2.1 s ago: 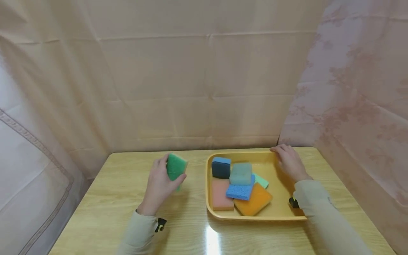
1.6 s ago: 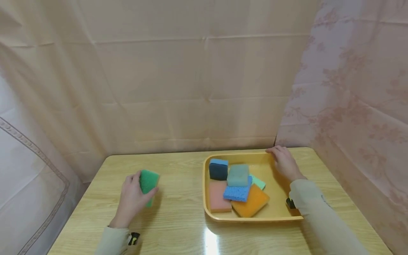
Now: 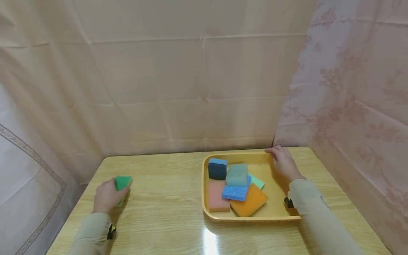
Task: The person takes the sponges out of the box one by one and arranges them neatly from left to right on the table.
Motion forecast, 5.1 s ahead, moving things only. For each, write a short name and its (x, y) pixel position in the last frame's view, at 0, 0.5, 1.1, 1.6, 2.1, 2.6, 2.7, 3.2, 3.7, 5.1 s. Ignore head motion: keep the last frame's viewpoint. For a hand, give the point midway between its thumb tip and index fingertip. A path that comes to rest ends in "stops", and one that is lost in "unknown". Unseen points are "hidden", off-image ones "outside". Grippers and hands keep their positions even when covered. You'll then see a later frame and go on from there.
green scouring sponge: (122, 187) (122, 188) (123, 187) (117, 194) stops
blue sponge with dark navy pad: (217, 169) (217, 169) (217, 169) (217, 169) (217, 169) (217, 169) (217, 169) (220, 168) (221, 167) (225, 163)
left hand: (122, 184) (122, 184) (124, 181) (143, 166) (183, 152) (212, 154) (215, 155) (221, 159) (222, 158) (228, 159)

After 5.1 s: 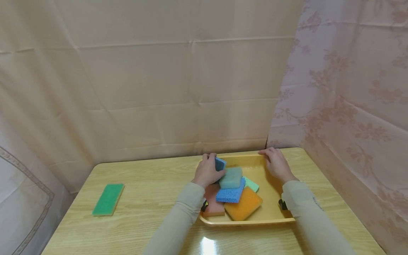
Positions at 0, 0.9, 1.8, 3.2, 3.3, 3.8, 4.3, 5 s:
blue sponge with dark navy pad: (219, 166) (220, 165) (222, 156) (187, 158) (183, 159) (160, 170) (140, 186) (129, 187)
left hand: (221, 162) (222, 161) (224, 153) (188, 157) (184, 158) (162, 168) (142, 181) (131, 184)

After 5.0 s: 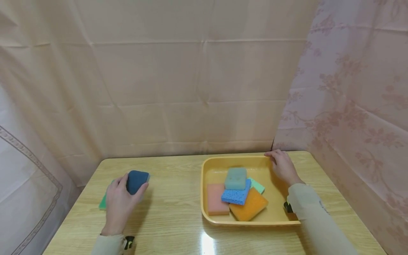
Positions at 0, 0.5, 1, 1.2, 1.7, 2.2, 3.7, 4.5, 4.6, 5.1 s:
blue sponge with dark navy pad: (136, 183) (136, 184) (140, 184) (141, 184) (142, 186) (143, 188) (140, 187) (140, 192) stops
left hand: (138, 180) (137, 181) (140, 181) (141, 182) (141, 184) (141, 187) (141, 185) (155, 168) (160, 165) (192, 163)

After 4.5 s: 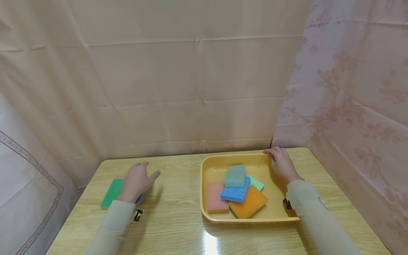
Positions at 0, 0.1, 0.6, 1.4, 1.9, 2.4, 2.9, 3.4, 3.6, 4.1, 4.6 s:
left hand: (154, 168) (159, 165) (191, 162) (225, 160) (239, 162) (246, 168) (245, 173) stops

